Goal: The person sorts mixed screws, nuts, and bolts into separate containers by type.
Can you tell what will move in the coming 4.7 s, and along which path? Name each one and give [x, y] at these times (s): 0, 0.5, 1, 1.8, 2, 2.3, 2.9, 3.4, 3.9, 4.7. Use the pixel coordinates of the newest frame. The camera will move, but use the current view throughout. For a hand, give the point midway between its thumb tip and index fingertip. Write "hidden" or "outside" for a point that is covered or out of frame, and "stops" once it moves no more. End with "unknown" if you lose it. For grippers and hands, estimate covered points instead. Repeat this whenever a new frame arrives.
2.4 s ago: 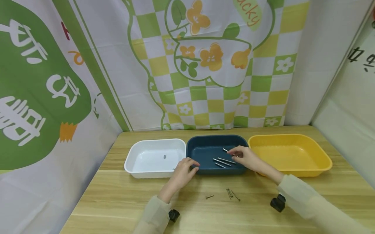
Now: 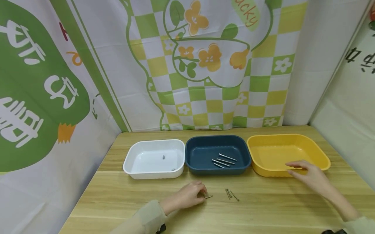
brass screw: [209, 196] [209, 196] [209, 196] [209, 197] [210, 197] [211, 196] [220, 190] [228, 185] [236, 180] [249, 174]
left hand: [208, 195] [209, 196] [209, 197] [209, 196] [210, 195] [211, 193] [218, 189] [227, 184] [235, 180] [248, 174]

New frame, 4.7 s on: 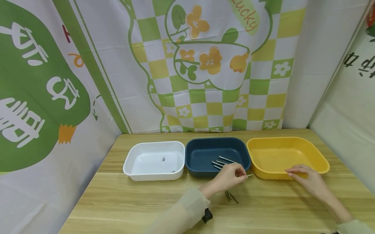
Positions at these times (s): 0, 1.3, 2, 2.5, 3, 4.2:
brass screw: [249, 175] [267, 166] [265, 164] [263, 152] stops
left hand: [248, 176] [265, 166] [267, 165] [265, 170] [260, 177] [246, 194]

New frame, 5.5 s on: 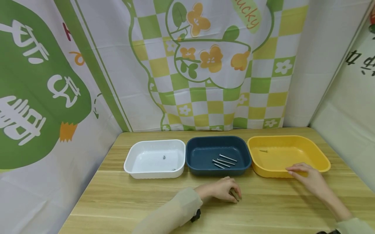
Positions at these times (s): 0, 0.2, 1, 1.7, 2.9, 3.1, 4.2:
brass screw: [236, 196] [236, 196] [236, 197] [237, 196] [243, 193] [247, 191] [258, 176]
left hand: [240, 198] [239, 199] [239, 199] [240, 198] [247, 192] [250, 190] [261, 175]

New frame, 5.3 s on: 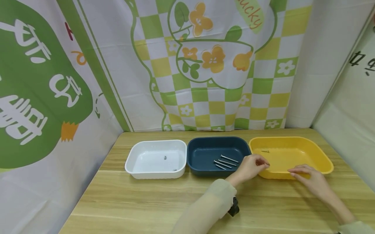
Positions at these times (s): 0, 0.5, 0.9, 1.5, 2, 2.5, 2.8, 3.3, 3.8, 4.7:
left hand: [270, 165] [272, 164] [272, 165] [270, 170] [264, 175] [257, 181] [252, 184] [244, 189] [240, 193] [237, 196]

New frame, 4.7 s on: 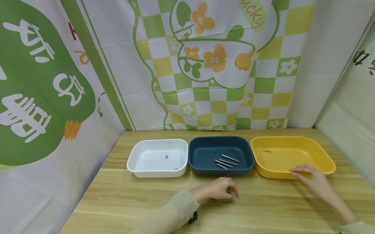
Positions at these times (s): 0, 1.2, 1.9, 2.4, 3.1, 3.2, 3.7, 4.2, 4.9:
brass screw: hidden [232, 194] [233, 194] [235, 194] [242, 192] [244, 191] [251, 188] [257, 184] [263, 176]
left hand: [238, 196] [236, 196] [237, 195] [239, 193] [245, 190] [247, 190] [255, 187] [261, 182] [266, 175]

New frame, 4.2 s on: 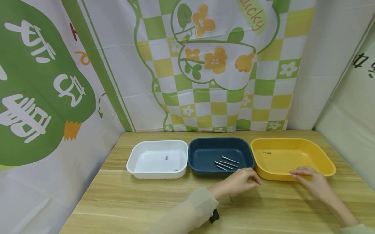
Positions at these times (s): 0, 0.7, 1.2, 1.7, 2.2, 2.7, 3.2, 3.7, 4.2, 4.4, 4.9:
brass screw: [258, 185] [264, 178] [270, 174] [271, 171] [268, 164] [265, 157] stops
left hand: [261, 184] [266, 177] [271, 172] [274, 170] [274, 168] [269, 169] [265, 174] [259, 182] [251, 188] [246, 190] [238, 192]

